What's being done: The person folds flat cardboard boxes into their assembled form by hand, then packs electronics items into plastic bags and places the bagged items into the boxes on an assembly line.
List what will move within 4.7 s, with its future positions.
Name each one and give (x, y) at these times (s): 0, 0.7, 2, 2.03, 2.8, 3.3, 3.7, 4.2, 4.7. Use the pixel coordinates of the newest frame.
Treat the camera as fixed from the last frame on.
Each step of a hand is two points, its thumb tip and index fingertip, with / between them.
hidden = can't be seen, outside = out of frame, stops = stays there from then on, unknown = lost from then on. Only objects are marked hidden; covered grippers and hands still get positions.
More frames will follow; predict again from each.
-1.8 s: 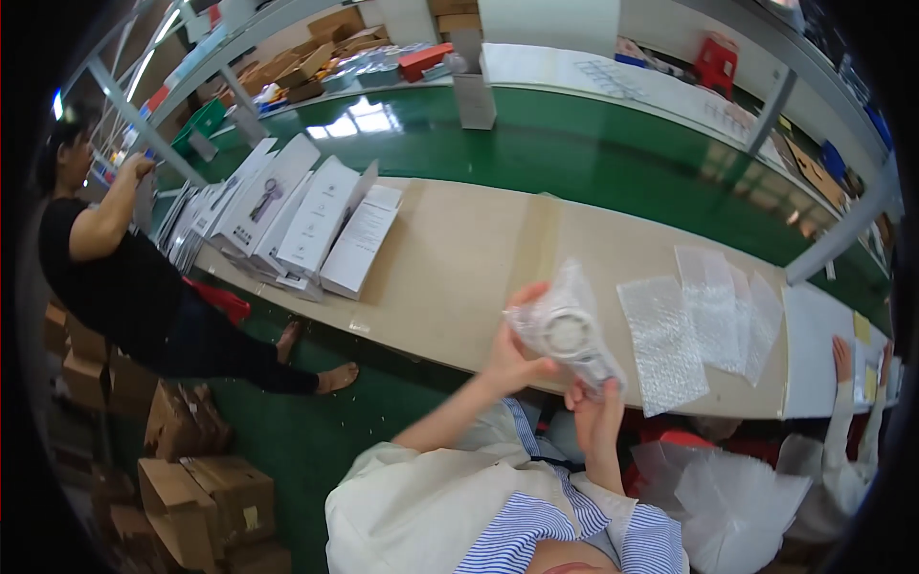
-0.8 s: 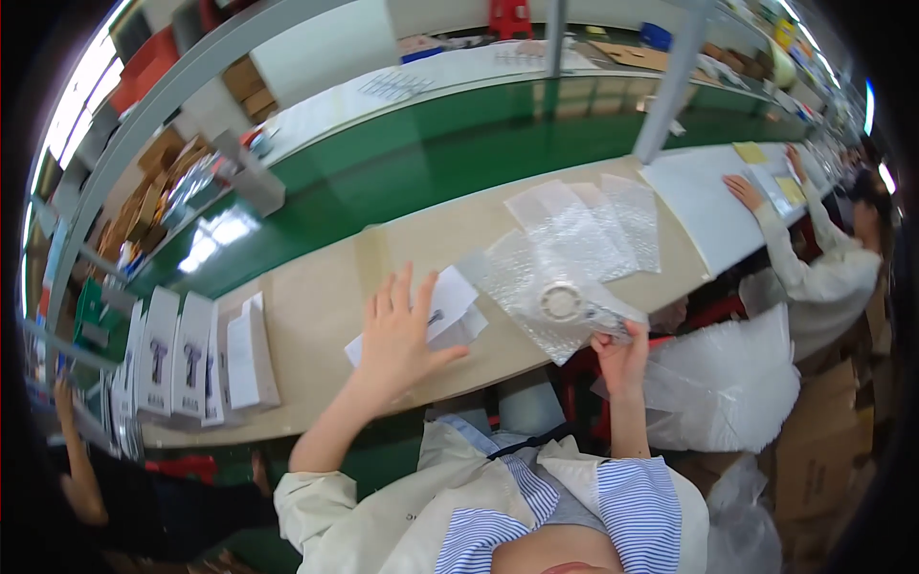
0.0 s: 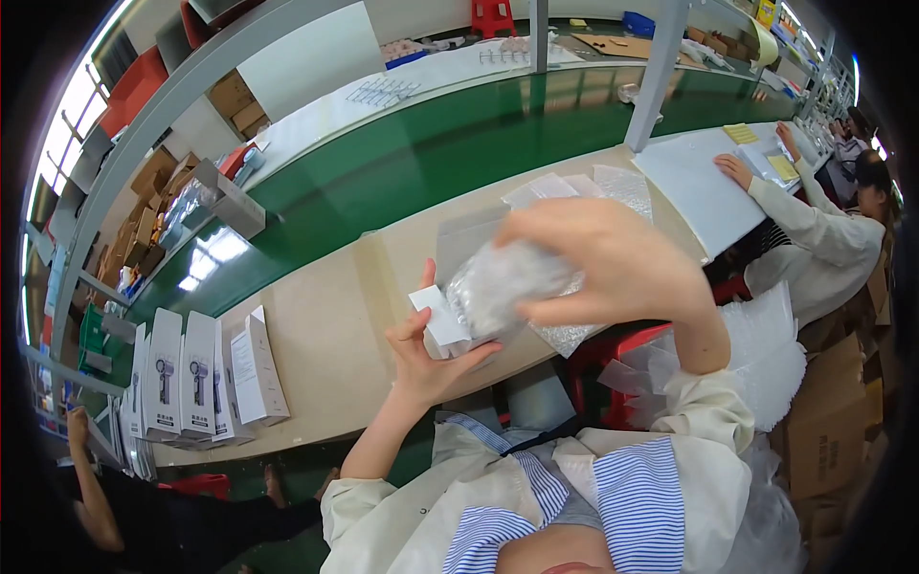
bubble-wrapped white handheld fan: (505, 284) (384, 115) (368, 94) (368, 94) hidden hidden hidden hidden hidden
white product box: (459, 304) (403, 130) (266, 181) stops
bubble wrap bag: (566, 333) (536, 283) (430, 342) (424, 346) (456, 298) (457, 267) (468, 283) (452, 317) (483, 328)
white handheld fan: (630, 95) (630, 95) (617, 113) (604, 112) (561, 319) (518, 331) (518, 341) (487, 336) (477, 334)
left hand: (495, 356)/(424, 308) (407, 148)/(345, 114) (441, 404)/(439, 381) (438, 407)/(435, 382) (486, 346)/(482, 341) (503, 338)/(500, 330) (481, 355)/(471, 342) (499, 342)/(488, 327) (475, 330)/(462, 310)
right hand: (526, 298)/(503, 239) (556, 340)/(550, 317) (623, 129)/(633, 122) (611, 129)/(622, 123) (574, 360)/(571, 351) (535, 376)/(553, 358) (538, 368)/(539, 360) (521, 374)/(529, 344) (521, 366)/(523, 331)

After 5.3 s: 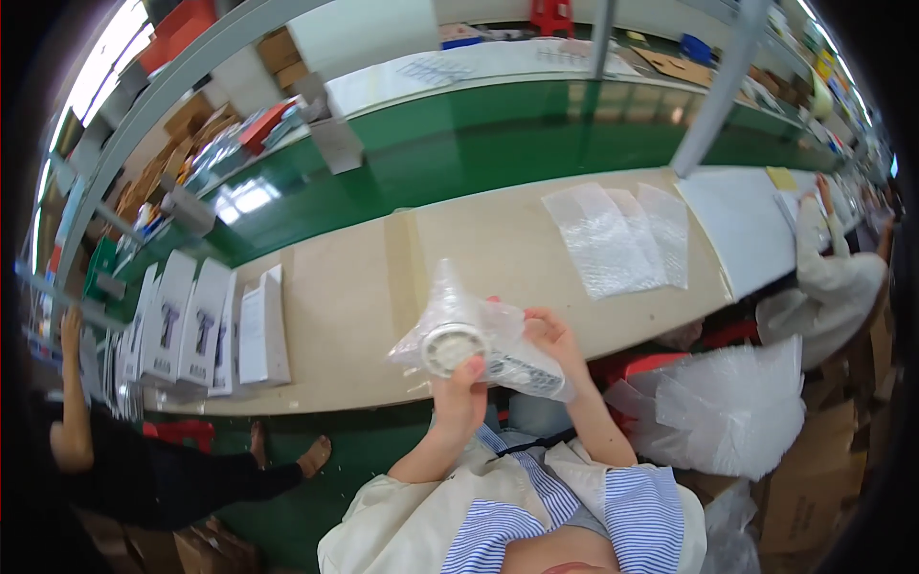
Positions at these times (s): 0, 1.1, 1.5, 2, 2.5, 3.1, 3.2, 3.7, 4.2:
bubble wrap bag: (477, 344) (606, 312) (572, 274) (482, 261) (481, 259) (478, 78) (474, 77) hidden hidden
white handheld fan: (480, 359) (610, 321) (564, 275) (516, 265) (481, 259) (478, 78) (474, 77) hidden hidden
white product box: (263, 331) (333, 296) (509, 325) (471, 328) (475, 266) (487, 102) (483, 103) (456, 105) (456, 105)
left hand: (478, 356)/(466, 315) (349, 325)/(298, 273) (516, 360)/(459, 281) (504, 350)/(428, 315) (485, 301)/(471, 249) (481, 106)/(463, 80) (471, 109)/(453, 84) (442, 192)/(435, 202) (413, 343)/(404, 338)
right hand: (528, 340)/(522, 322) (656, 331)/(641, 331) (665, 285)/(651, 243) (501, 315)/(521, 262) (556, 358)/(568, 336) (569, 346)/(570, 335) (565, 348)/(565, 337) (602, 337)/(593, 329) (537, 330)/(534, 303)

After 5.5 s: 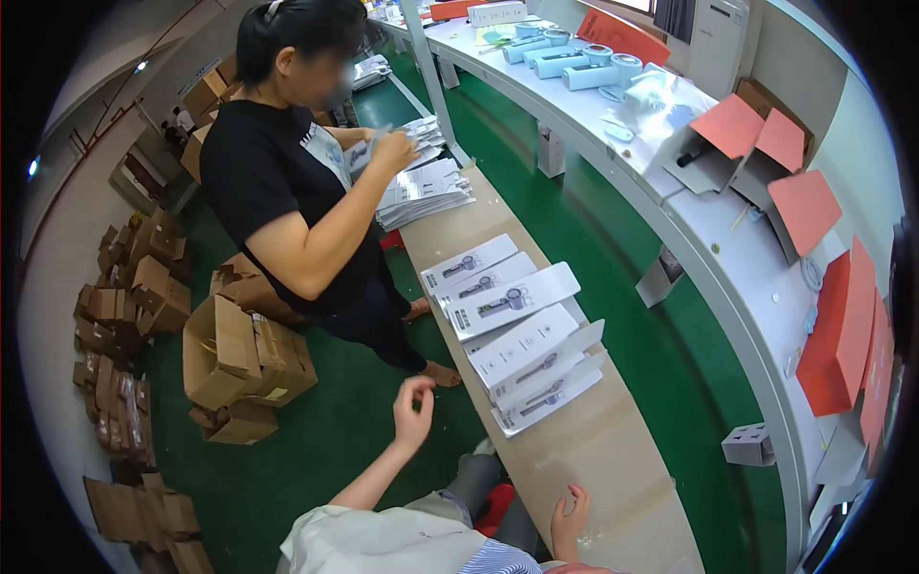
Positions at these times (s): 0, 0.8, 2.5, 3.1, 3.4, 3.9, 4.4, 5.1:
stack of flat white boxes: (424, 194) (441, 192) (468, 218) (602, 571) (608, 506) (601, 501) (599, 554) (599, 554)
white folding product box: hidden hidden hidden hidden hidden (602, 498) outside outside
left hand: (428, 391)/(430, 385) (407, 212)/(406, 189) (447, 254)/(454, 225) (569, 562)/(597, 564) (577, 544)/(601, 516) (592, 510)/(606, 474) (577, 570)/(596, 552) outside/(625, 566)
right hand: (563, 501)/(572, 488) (555, 571)/(569, 572) (583, 539)/(591, 535) (580, 565)/(588, 537) (619, 511)/(607, 497) (624, 547)/(632, 545) outside outside

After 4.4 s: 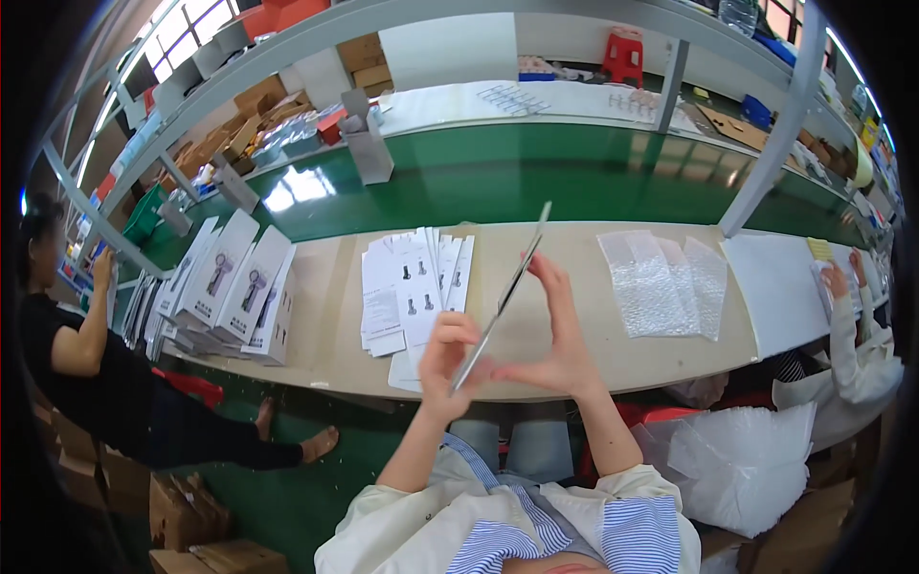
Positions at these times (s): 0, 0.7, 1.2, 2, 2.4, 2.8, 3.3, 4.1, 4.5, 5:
white folding product box: (498, 313) (512, 306) (545, 300) (521, 300) (537, 304) (538, 296) (548, 324) (534, 348) (516, 294) (537, 296)
left hand: (483, 362)/(455, 321) (508, 422)/(496, 281) (559, 408)/(551, 274) (563, 378)/(529, 309) (535, 382)/(520, 327) (536, 368)/(518, 313) (544, 412)/(527, 263) (532, 431)/(523, 276) (549, 352)/(470, 267) (560, 339)/(527, 272)
right hand: (491, 372)/(541, 255) (513, 339)/(536, 272) (536, 371)/(541, 292) (533, 346)/(547, 305) (535, 351)/(556, 310) (572, 335)/(577, 310) (579, 350)/(584, 326) (556, 378)/(565, 337) (522, 381)/(569, 285) (572, 323)/(567, 292)

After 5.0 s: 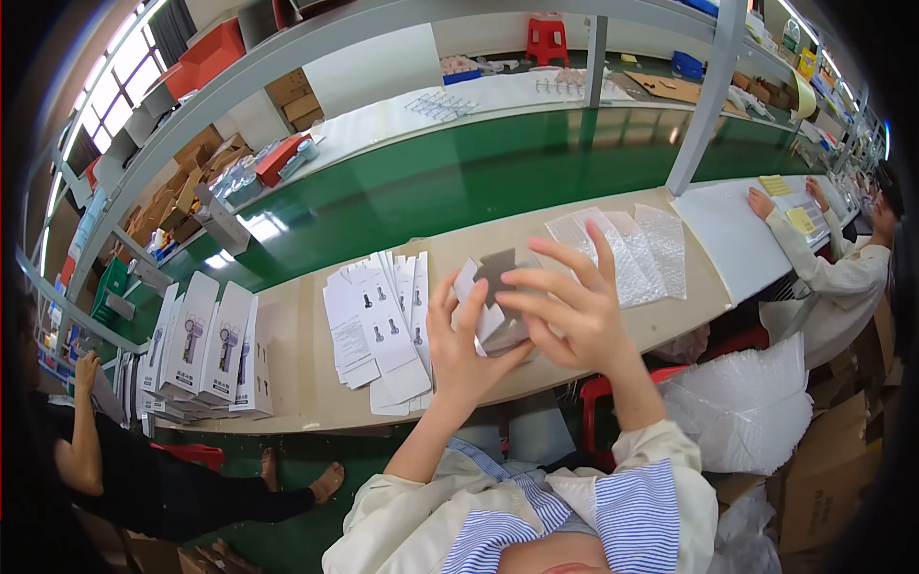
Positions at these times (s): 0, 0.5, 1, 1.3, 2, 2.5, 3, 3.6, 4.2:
white folding product box: (495, 301) (501, 296) (500, 289) (498, 293) (508, 313) (507, 315) (505, 325) (500, 321) (505, 328)
left hand: (529, 335)/(480, 281) (527, 316)/(490, 273) (526, 315)/(495, 278) (525, 309)/(480, 268) (505, 315)/(492, 281) (513, 325)/(507, 288) (508, 326)/(479, 287) (497, 328)/(478, 292) (503, 344)/(493, 304)
right hand: (536, 321)/(523, 292) (526, 289)/(500, 255) (521, 290)/(502, 248) (506, 288)/(484, 255) (522, 293)/(516, 268) (524, 298)/(536, 280) (500, 298)/(504, 280) (519, 308)/(505, 295) (521, 323)/(517, 276)

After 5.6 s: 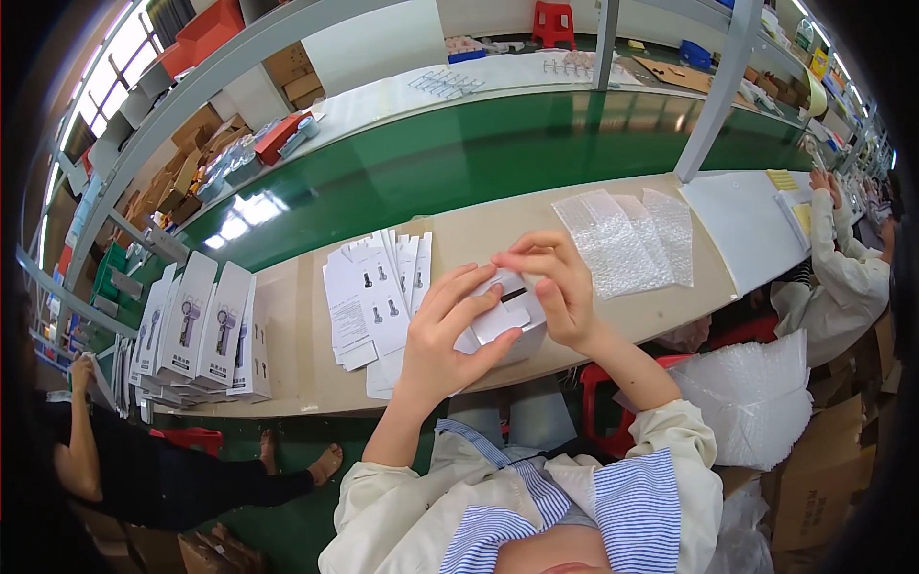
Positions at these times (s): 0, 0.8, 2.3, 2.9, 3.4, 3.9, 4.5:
white folding product box: (504, 316) (496, 338) (482, 284) (269, 319) stops
white folding product box: hidden hidden hidden (371, 309) (389, 318) (488, 286) (510, 308)
left hand: (508, 331)/(496, 294) (527, 373)/(476, 328) (478, 273)/(438, 218) (336, 366)/(300, 360) (369, 314)/(332, 303) (519, 378)/(486, 319) (537, 377)/(499, 297)
right hand: (534, 283)/(517, 246) (535, 380)/(508, 341) (556, 301)/(551, 237) (441, 346)/(427, 312) (439, 364)/(438, 308) (502, 389)/(505, 219) (514, 405)/(497, 249)

